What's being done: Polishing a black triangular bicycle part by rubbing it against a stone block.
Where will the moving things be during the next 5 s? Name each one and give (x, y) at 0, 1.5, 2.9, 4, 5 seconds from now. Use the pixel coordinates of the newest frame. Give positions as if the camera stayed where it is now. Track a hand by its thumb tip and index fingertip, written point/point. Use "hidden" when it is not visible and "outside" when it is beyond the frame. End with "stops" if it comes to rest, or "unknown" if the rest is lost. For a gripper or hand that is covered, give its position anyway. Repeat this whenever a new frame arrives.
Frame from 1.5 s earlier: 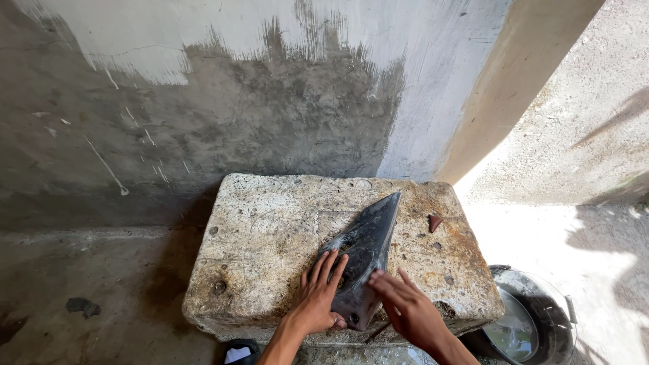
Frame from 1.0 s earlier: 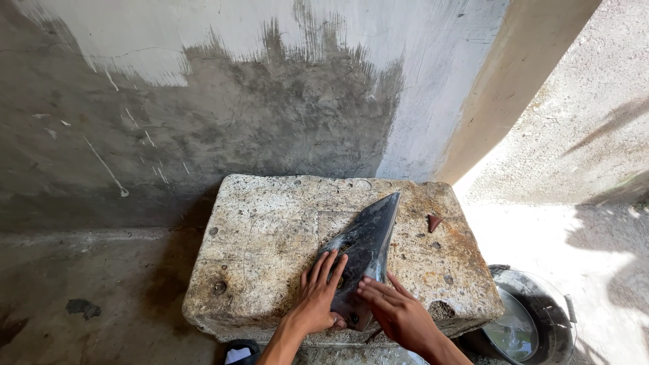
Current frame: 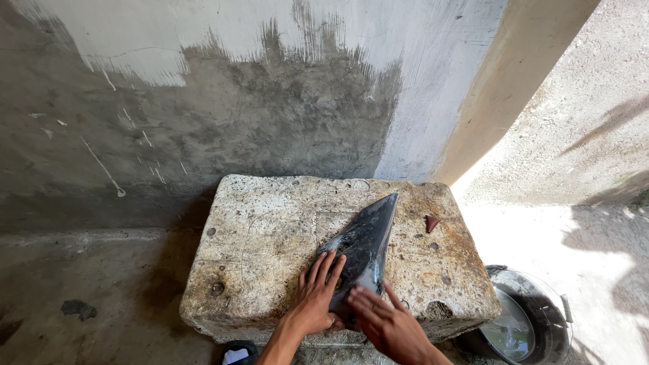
left hand: (341, 317)/(340, 257) (329, 312)/(342, 256) (329, 313)/(342, 256) (325, 308)/(342, 257) (335, 313)/(342, 257)
right hand: (356, 326)/(346, 299) (339, 320)/(353, 293) (338, 324)/(357, 299) (340, 306)/(359, 279) (347, 280)/(358, 256)

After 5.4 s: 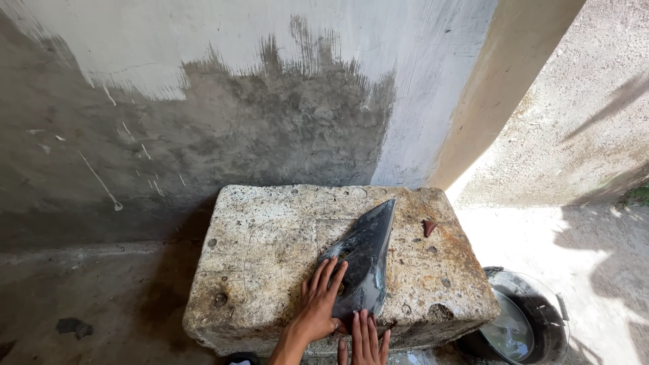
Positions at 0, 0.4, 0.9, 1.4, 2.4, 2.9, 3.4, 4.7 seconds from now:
left hand: (336, 321)/(343, 262) (340, 307)/(344, 263) (334, 310)/(344, 262) (331, 317)/(344, 262) (337, 307)/(344, 262) (341, 318)/(342, 262) (329, 315)/(343, 262) (335, 315)/(344, 263)
right hand: (342, 336)/(355, 313) (344, 293)/(355, 267) (346, 296)/(356, 270) (341, 320)/(353, 293) (344, 297)/(359, 271) (351, 281)/(361, 259) (343, 317)/(355, 291) (341, 316)/(353, 290)

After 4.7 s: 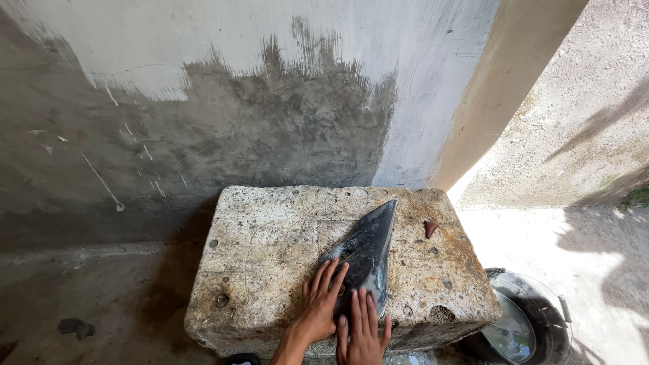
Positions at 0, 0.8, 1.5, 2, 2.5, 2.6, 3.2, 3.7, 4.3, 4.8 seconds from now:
right hand: (342, 319)/(354, 292) (346, 298)/(356, 272) (354, 293)/(365, 268) (345, 321)/(367, 295) (339, 344)/(366, 322) (344, 327)/(372, 303) (342, 331)/(370, 308) (337, 342)/(365, 321) (335, 338)/(365, 317) (355, 306)/(376, 282)

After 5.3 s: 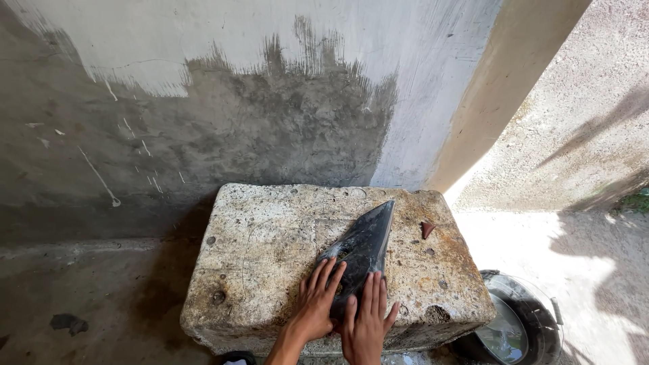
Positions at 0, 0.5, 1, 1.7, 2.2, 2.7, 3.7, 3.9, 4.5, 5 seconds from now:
left hand: (328, 317)/(342, 263) (337, 323)/(341, 263) stops
right hand: (352, 299)/(371, 275) (337, 331)/(365, 309) (333, 347)/(365, 328) (340, 346)/(366, 327) (345, 339)/(370, 319) (356, 329)/(377, 308) (346, 337)/(370, 315) (353, 318)/(377, 296) (353, 311)/(376, 289) (339, 344)/(362, 323)

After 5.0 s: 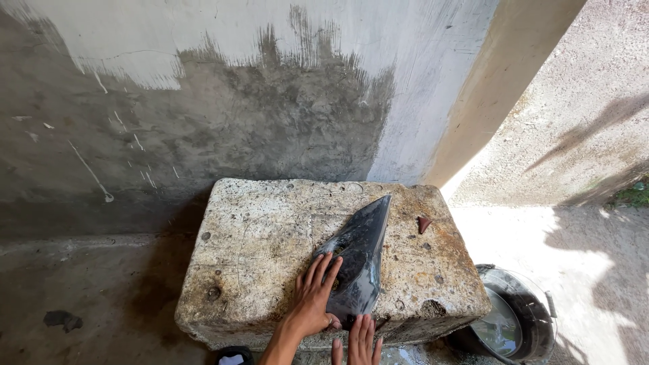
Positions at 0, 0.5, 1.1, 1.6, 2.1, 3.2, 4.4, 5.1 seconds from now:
right hand: (336, 338)/(359, 317) (333, 341)/(358, 320) (335, 339)/(361, 318) (346, 316)/(375, 295) (350, 316)/(379, 297) (348, 322)/(377, 303) (338, 329)/(364, 305) (340, 314)/(366, 289)

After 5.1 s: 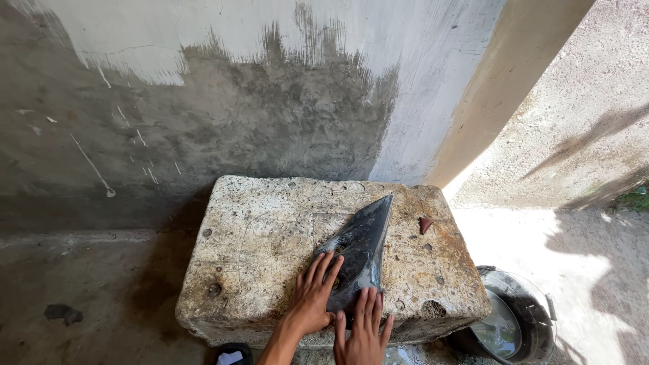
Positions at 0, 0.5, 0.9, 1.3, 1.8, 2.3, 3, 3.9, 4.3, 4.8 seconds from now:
right hand: (340, 314)/(366, 288) (331, 333)/(354, 308) (340, 315)/(362, 289) (347, 294)/(360, 268) (338, 314)/(352, 287) (333, 327)/(350, 301) (339, 322)/(355, 296) (378, 284)/(366, 275) (379, 285)/(368, 280) (384, 278)/(366, 266)

